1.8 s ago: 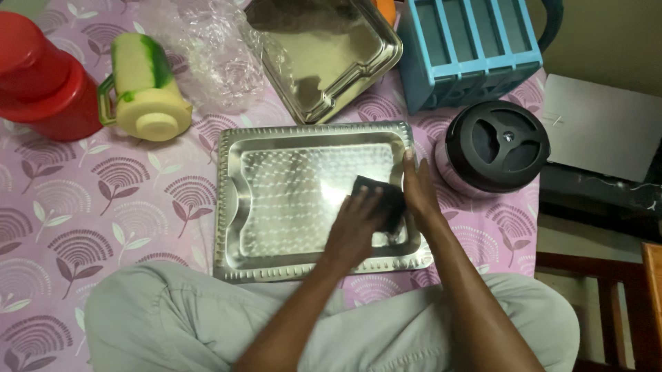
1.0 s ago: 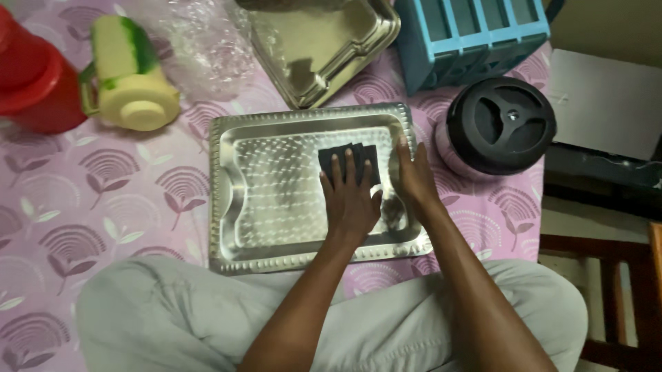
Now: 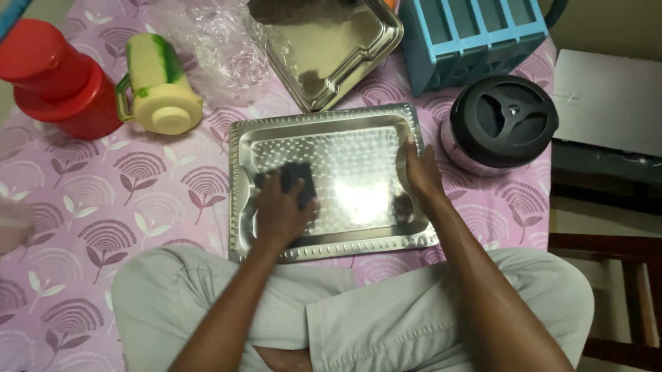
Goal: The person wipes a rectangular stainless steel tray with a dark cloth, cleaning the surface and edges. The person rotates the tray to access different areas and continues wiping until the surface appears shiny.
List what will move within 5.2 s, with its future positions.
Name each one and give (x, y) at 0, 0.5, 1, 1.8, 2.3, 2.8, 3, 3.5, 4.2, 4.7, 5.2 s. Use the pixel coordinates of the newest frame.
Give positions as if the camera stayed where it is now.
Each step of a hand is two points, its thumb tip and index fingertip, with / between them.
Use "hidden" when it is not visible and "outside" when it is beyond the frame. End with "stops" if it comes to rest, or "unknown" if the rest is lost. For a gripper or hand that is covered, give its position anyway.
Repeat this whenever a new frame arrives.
dark cloth: (287, 186) (341, 168) (395, 215) (389, 235) (319, 165) (329, 220) (378, 227) (305, 149) (276, 176) (348, 137) (393, 172)
left hand: (315, 203)/(300, 180) (373, 198)/(356, 160) (381, 231)/(396, 221) (388, 254)/(398, 230) (327, 184)/(325, 152) (342, 242)/(339, 211) (379, 253)/(388, 221) (324, 167)/(303, 137) (296, 194)/(275, 164) (352, 150)/(340, 131) (390, 190)/(404, 163)
right hand: (409, 139)/(430, 146) (411, 136)/(427, 145) (420, 135)/(428, 144) (429, 135)/(429, 141) (423, 133)/(421, 140) (420, 134)/(426, 139) (422, 135)/(429, 143) (421, 135)/(422, 142) (416, 139)/(422, 141) (409, 138)/(425, 147) (429, 135)/(419, 145)

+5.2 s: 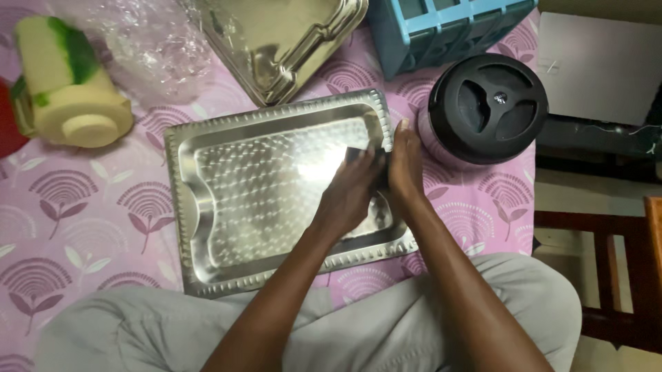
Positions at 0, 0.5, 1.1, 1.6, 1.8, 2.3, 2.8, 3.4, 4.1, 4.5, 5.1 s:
rectangular steel tray with patterned base: (289, 191) (291, 190) (283, 188) (289, 188) (289, 190) (287, 193) (292, 194) (298, 189) (288, 197) (292, 193) (303, 185)
dark cloth: (367, 168) (261, 230) (294, 132) (360, 244) (313, 228) (357, 108) (358, 248) (312, 241) (359, 99) (338, 120) (233, 222)
left hand: (365, 190)/(378, 157) (242, 242)/(254, 219) (286, 155)/(299, 127) (329, 268)/(357, 247) (299, 221)/(298, 212) (355, 121)/(363, 106) (337, 275)/(356, 256) (295, 275)/(306, 249) (346, 112)/(346, 96) (328, 154)/(338, 135) (243, 240)/(245, 248)
right hand: (406, 125)/(395, 134) (402, 126)/(402, 128) (396, 124)/(402, 127) (404, 123)/(392, 130) (404, 124)/(404, 126) (406, 125)/(402, 129) (410, 125)/(401, 127) (404, 127)/(386, 138) (416, 124)/(394, 146) (416, 122)/(409, 129) (416, 125)/(400, 138)

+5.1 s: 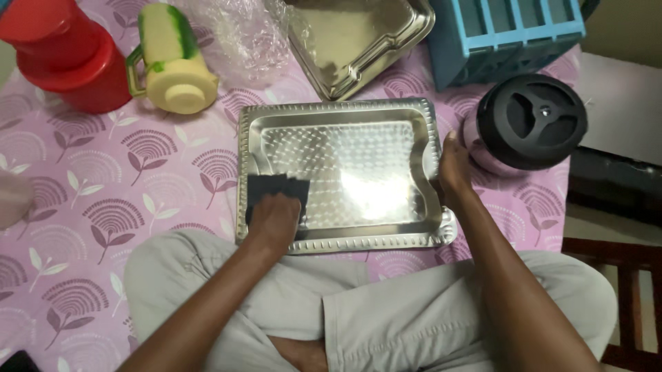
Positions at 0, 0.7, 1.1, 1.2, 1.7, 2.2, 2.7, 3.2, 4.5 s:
rectangular steel tray with patterned base: (343, 175) (337, 171) (339, 182) (337, 181) (337, 176) (330, 178) (330, 174) (335, 172) (331, 168)
dark cloth: (277, 199) (419, 206) (412, 215) (407, 221) (329, 230) (271, 144) (277, 217) (411, 212) (302, 226)
left hand: (289, 213)/(289, 220) (425, 241)/(435, 226) (265, 191)/(261, 184) (246, 191)/(235, 191) (243, 182)/(238, 179) (246, 170)/(242, 183) (247, 160)/(242, 177) (253, 165)/(241, 173) (247, 170)/(232, 173)
right hand: (453, 130)/(435, 143) (462, 131)/(450, 137) (412, 168)/(418, 167) (400, 211)/(406, 189) (323, 246)/(322, 208) (262, 151)/(278, 135) (276, 223)/(278, 207) (402, 228)/(396, 206) (299, 259)/(292, 230)

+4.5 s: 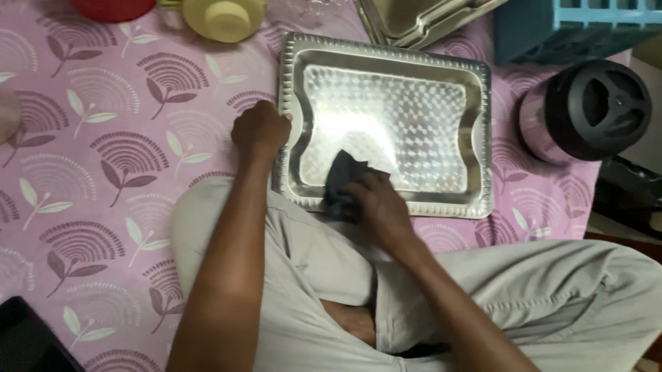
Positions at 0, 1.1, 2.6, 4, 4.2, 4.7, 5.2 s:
rectangular steel tray with patterned base: (385, 128) (397, 135) (398, 135) (376, 130) (366, 130) stops
dark cloth: (353, 186) (299, 175) (444, 132) (398, 187) (485, 184) (484, 154) (473, 179)
left hand: (290, 115)/(269, 117) (298, 113)/(285, 126) (305, 119)/(289, 127) (282, 115)/(263, 82) (284, 116)/(261, 81) (287, 121)/(263, 84) (286, 120)/(264, 90)
right hand: (349, 221)/(346, 190) (303, 193)/(284, 162) (421, 149)/(439, 137) (389, 222)/(387, 197) (463, 210)/(484, 179) (460, 120)/(468, 98) (437, 175)/(460, 130)

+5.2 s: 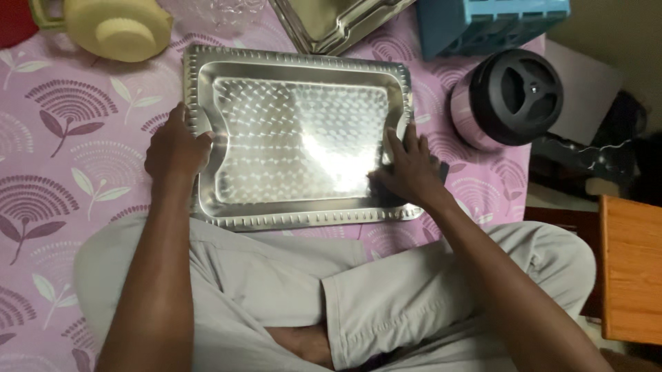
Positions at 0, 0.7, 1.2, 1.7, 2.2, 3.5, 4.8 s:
rectangular steel tray with patterned base: (301, 138) (304, 138) (304, 139) (312, 141) (322, 141) (332, 151) (321, 129)
dark cloth: (411, 176) (328, 193) (389, 148) (380, 74) (367, 104) (250, 166) (393, 187)
left hand: (211, 136)/(181, 105) (214, 133)/(182, 115) (219, 148)/(178, 98) (224, 155)/(184, 105) (239, 163)/(206, 111) (219, 105)/(234, 149) (213, 123)/(202, 126)
right hand: (376, 176)/(392, 128) (333, 218)/(325, 193) (364, 169)/(378, 136) (351, 82)/(369, 58) (337, 118)/(358, 92) (243, 197)/(225, 171) (374, 211)/(363, 198)

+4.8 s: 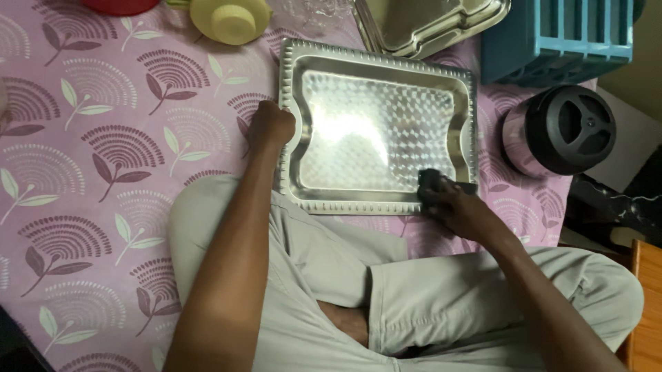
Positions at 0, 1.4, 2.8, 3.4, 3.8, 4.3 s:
dark cloth: (444, 192) (388, 188) (328, 71) (307, 130) (316, 132) (314, 134)
left hand: (283, 110)/(270, 112) (306, 130)/(271, 76) (304, 137)/(268, 84) (271, 77)/(283, 118) (280, 77)/(284, 119) (289, 100)/(280, 120)
right hand: (422, 212)/(412, 199) (383, 213)/(374, 192) (305, 89)/(305, 63) (295, 156)/(283, 132) (309, 163)/(299, 123) (307, 166)/(289, 141)

